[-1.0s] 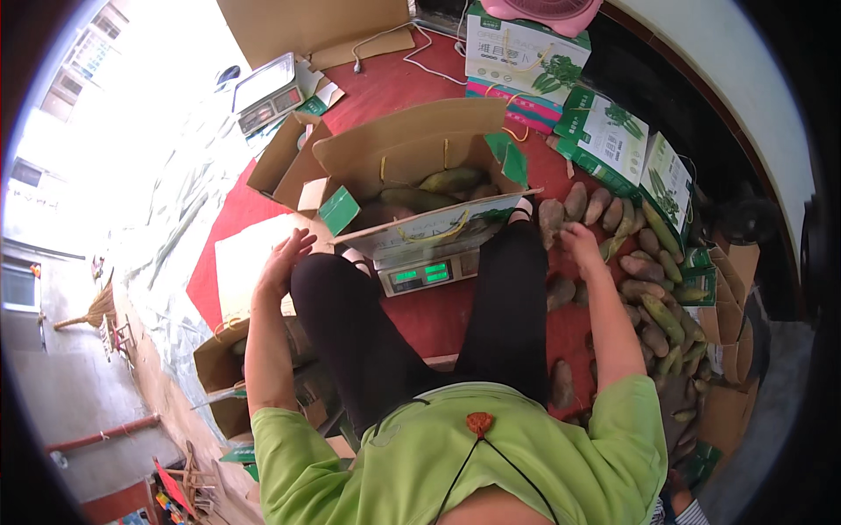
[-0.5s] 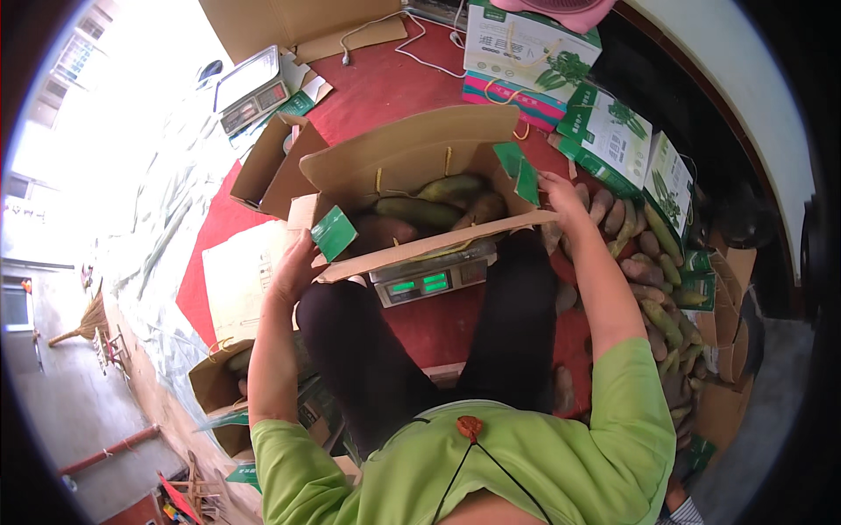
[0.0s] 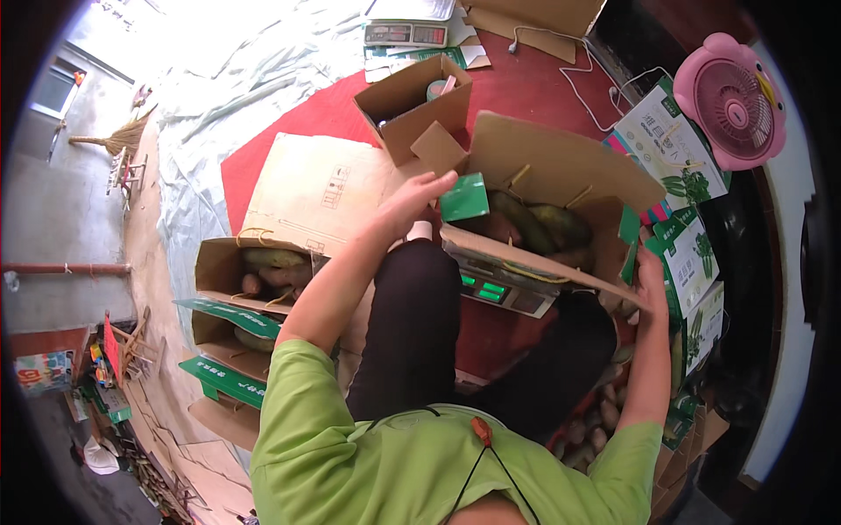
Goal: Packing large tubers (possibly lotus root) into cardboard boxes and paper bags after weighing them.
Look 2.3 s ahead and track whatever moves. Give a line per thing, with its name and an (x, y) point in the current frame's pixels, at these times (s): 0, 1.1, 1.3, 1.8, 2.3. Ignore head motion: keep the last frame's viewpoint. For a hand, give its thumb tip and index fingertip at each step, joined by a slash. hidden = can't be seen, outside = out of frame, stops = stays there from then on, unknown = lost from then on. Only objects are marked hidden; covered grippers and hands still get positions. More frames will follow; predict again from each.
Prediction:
open green-printed cardboard box filled with tubers: (545, 220) (274, 191) (302, 189) stops
left hand: (449, 171)/(451, 187) (168, 206)/(181, 206) (173, 205)/(177, 210) (325, 186)/(339, 178) (441, 252)/(452, 236)
right hand: (635, 246)/(625, 242) (359, 221)/(351, 209) (404, 219)/(402, 207) (484, 194)/(479, 183) (624, 263)/(623, 254)

